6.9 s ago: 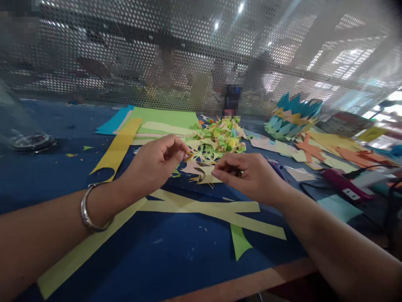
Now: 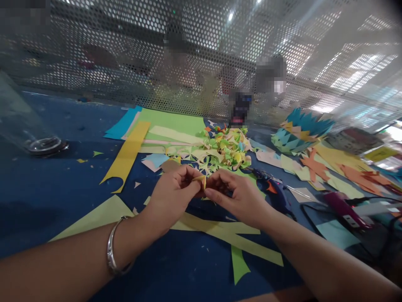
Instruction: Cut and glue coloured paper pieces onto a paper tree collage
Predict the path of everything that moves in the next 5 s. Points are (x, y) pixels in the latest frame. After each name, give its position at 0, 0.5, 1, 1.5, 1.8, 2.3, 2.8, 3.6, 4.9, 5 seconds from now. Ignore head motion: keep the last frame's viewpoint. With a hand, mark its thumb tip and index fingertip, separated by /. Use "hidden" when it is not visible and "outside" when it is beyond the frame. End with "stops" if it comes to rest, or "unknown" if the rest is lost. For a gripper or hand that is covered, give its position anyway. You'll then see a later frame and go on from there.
small yellow paper flower: (202, 180) (208, 183) (207, 184) (208, 187) (211, 191) (216, 195) (214, 197) (211, 194) (206, 217) (205, 225)
left hand: (205, 180)/(204, 181) (208, 186)/(205, 186) (212, 182)/(204, 187) (212, 186)/(205, 188) (213, 194)/(209, 194) (220, 199)/(214, 196) (216, 199)/(213, 195) (207, 196)/(205, 200) (202, 213)/(213, 203) (202, 217)/(214, 205)
right hand: (205, 193)/(207, 191) (211, 193)/(212, 191) (212, 193)/(211, 191) (214, 194)/(214, 194) (217, 196)/(214, 195) (219, 196)/(218, 195) (220, 198)/(217, 196) (219, 199)/(215, 197) (215, 218)/(205, 210) (214, 225)/(203, 219)

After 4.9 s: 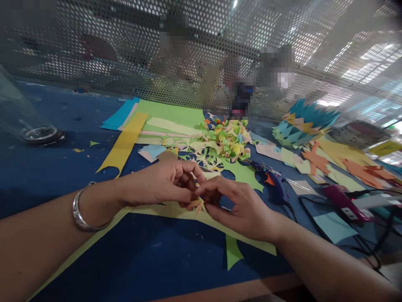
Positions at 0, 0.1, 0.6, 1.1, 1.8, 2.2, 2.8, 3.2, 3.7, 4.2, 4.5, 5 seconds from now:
small yellow paper flower: (199, 206) (197, 213) (202, 199) (210, 182) (209, 185) (209, 185) (207, 187) (206, 189) (206, 194) (208, 186) (205, 186) (208, 190)
left hand: (195, 201)/(206, 192) (195, 205)/(208, 194) (205, 179)/(203, 178) (194, 183)/(204, 187) (200, 186)/(207, 186) (204, 186)/(207, 187) (195, 187)/(200, 189) (199, 191)/(200, 191) (197, 195)/(202, 196) (199, 188)/(203, 190) (197, 191)/(199, 191) (199, 193)/(202, 193)
right hand: (208, 206)/(197, 199) (206, 213)/(196, 207) (210, 204)/(203, 200) (218, 189)/(213, 182) (216, 189)/(212, 183) (215, 190)/(211, 185) (212, 192)/(208, 188) (211, 195)/(207, 191) (210, 195)/(209, 196) (213, 188)/(208, 187) (212, 188)/(209, 192) (213, 191)/(209, 192)

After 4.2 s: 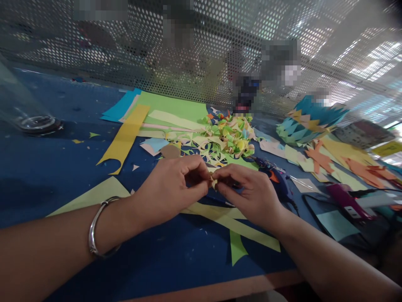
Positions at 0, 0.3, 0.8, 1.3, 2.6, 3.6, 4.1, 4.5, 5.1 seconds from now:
small yellow paper flower: (213, 180) (210, 181) (213, 184) (210, 186) (215, 201) (209, 179) (212, 184) (214, 190) (214, 194)
dark blue hot glue gun: (276, 176) (276, 176) (276, 176) (276, 176) (276, 176) (290, 178) (305, 180) (279, 198) (275, 206)
left hand: (204, 183)/(208, 184) (201, 185)/(203, 186) (203, 188)/(207, 188) (203, 186)/(204, 188) (204, 201)/(209, 204) (203, 183)/(200, 180) (212, 189)/(204, 185) (216, 195)/(206, 190) (214, 199)/(206, 195)
right hand: (218, 183)/(213, 181) (217, 183)/(214, 186) (218, 185)/(214, 187) (217, 187)/(211, 189) (221, 202)/(222, 207) unknown

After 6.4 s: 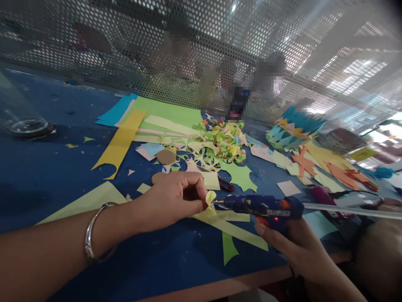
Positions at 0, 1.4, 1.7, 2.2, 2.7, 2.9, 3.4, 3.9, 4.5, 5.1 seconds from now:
small yellow paper flower: (210, 200) (165, 143) (166, 148) (164, 143) (168, 148) (168, 149) (182, 167) (184, 178) (183, 178) (182, 174)
dark blue hot glue gun: (267, 207) (252, 176) stops
left hand: (208, 204)/(202, 202) (165, 146)/(158, 145) (166, 149)/(160, 149) (162, 145)/(157, 144) (164, 149)/(161, 148) (165, 150)/(161, 150) (174, 170)/(173, 174) (174, 177)/(177, 181) (176, 179)/(177, 180) (175, 175)/(175, 178)
right hand: (254, 223)/(252, 219) (239, 179)/(243, 183) (200, 177)/(198, 180) (206, 171)/(202, 173) (196, 163)/(194, 164) (197, 160)/(195, 162) (195, 173)/(196, 178) (193, 183)/(192, 188) (188, 177)/(188, 183) (184, 176)/(186, 172)

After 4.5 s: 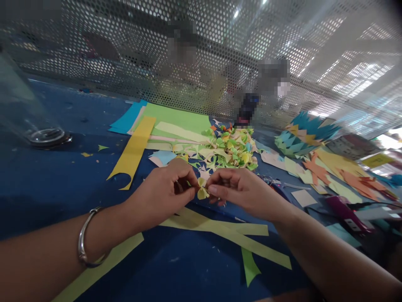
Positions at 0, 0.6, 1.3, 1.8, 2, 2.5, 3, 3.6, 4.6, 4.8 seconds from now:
small yellow paper flower: (202, 189) (201, 185) (202, 187) (200, 188) (200, 187) (200, 188) (199, 189) (200, 176) (246, 148) (246, 156)
left hand: (194, 189)/(195, 190) (194, 186)/(193, 189) (193, 189)/(194, 191) (193, 188)/(194, 192) (193, 187)/(193, 190) (192, 188)/(193, 191) (191, 190)/(191, 196) (193, 175)/(188, 180) (208, 203)/(193, 211) (210, 227)/(198, 230)
right hand: (208, 189)/(207, 193) (205, 187)/(206, 182) (208, 189)/(207, 191) (207, 190)/(206, 192) (206, 190)/(206, 189) (206, 191)/(205, 191) (206, 193)/(205, 190) (207, 180)/(208, 181) (242, 151)/(244, 154) (254, 144)/(255, 149)

